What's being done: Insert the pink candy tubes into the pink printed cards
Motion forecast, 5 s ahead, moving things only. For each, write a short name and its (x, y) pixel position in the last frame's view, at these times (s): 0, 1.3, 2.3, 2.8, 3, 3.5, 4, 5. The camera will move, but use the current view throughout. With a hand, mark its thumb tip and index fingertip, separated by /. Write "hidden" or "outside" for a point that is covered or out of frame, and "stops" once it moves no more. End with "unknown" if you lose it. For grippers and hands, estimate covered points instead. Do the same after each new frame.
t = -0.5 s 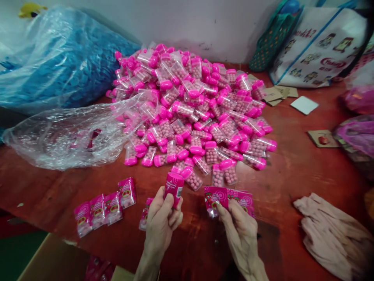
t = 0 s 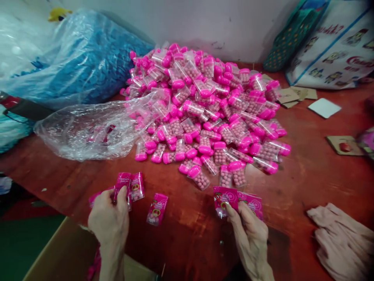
pink printed card sleeve: (225, 201) (225, 203) (215, 206) (215, 207) (222, 203) (230, 204) (232, 206) (226, 202)
left hand: (124, 188)/(119, 190) (129, 204)/(125, 193) (131, 210)/(125, 197) unknown
right hand: (229, 209)/(234, 224) (227, 213)/(227, 221) (221, 210)/(225, 228) (220, 211)/(224, 232) (227, 209)/(227, 228) (226, 209)/(229, 218) (235, 207)/(233, 217) (235, 205)/(228, 203)

